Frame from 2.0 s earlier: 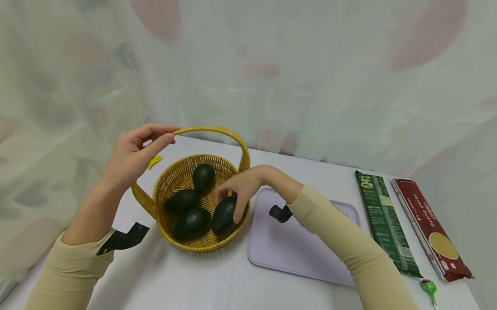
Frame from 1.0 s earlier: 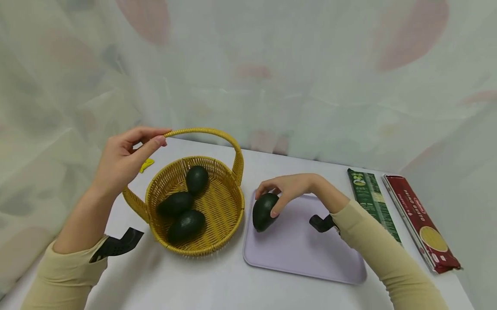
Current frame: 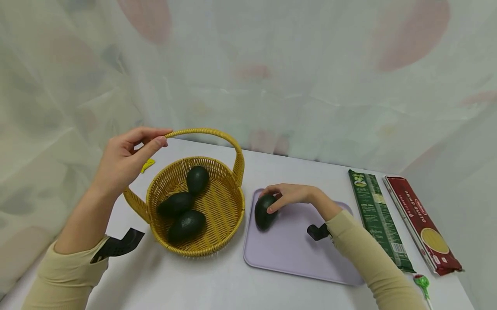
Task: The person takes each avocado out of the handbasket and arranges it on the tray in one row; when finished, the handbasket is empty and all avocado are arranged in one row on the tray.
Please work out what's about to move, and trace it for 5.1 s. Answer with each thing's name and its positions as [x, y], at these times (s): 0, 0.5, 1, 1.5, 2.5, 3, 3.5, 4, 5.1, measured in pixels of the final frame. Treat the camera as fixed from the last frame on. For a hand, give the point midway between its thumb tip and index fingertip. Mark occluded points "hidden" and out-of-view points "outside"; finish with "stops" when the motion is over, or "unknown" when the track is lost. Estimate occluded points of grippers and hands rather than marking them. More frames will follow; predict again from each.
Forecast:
left hand: [159, 137] [159, 138] [159, 138] [159, 138] [160, 137] [160, 138] [159, 138] [156, 139] [136, 152]
right hand: [259, 206] [258, 204] [260, 204] [254, 204] [255, 205] [255, 202] [256, 191] [248, 190] [204, 201]

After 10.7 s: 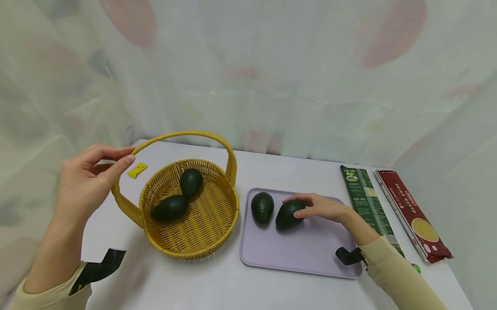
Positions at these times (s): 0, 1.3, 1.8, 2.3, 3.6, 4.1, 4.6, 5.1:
right hand: [284, 209] [280, 199] [281, 200] [280, 203] [277, 201] [271, 192] [248, 194] [224, 194]

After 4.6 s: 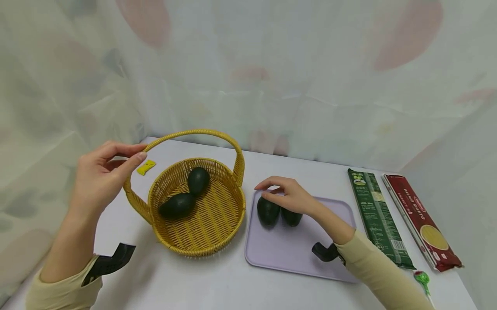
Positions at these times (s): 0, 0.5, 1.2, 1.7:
right hand: [255, 194] [231, 194] [201, 201] [177, 199]

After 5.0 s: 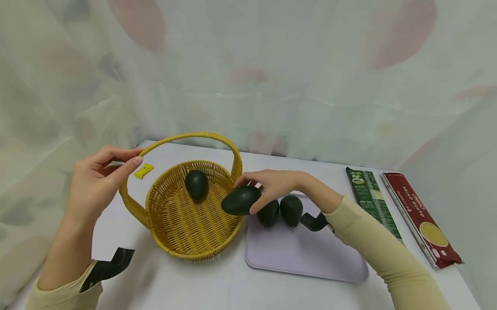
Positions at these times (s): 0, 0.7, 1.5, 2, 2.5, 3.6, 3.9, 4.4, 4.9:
dark green avocado: [241, 201] [283, 205] [321, 213] [326, 215] [321, 215] [316, 212] stops
right hand: [236, 201] [279, 205] [314, 211] [320, 211] [319, 208] [313, 201] [316, 196] [304, 190] [279, 189]

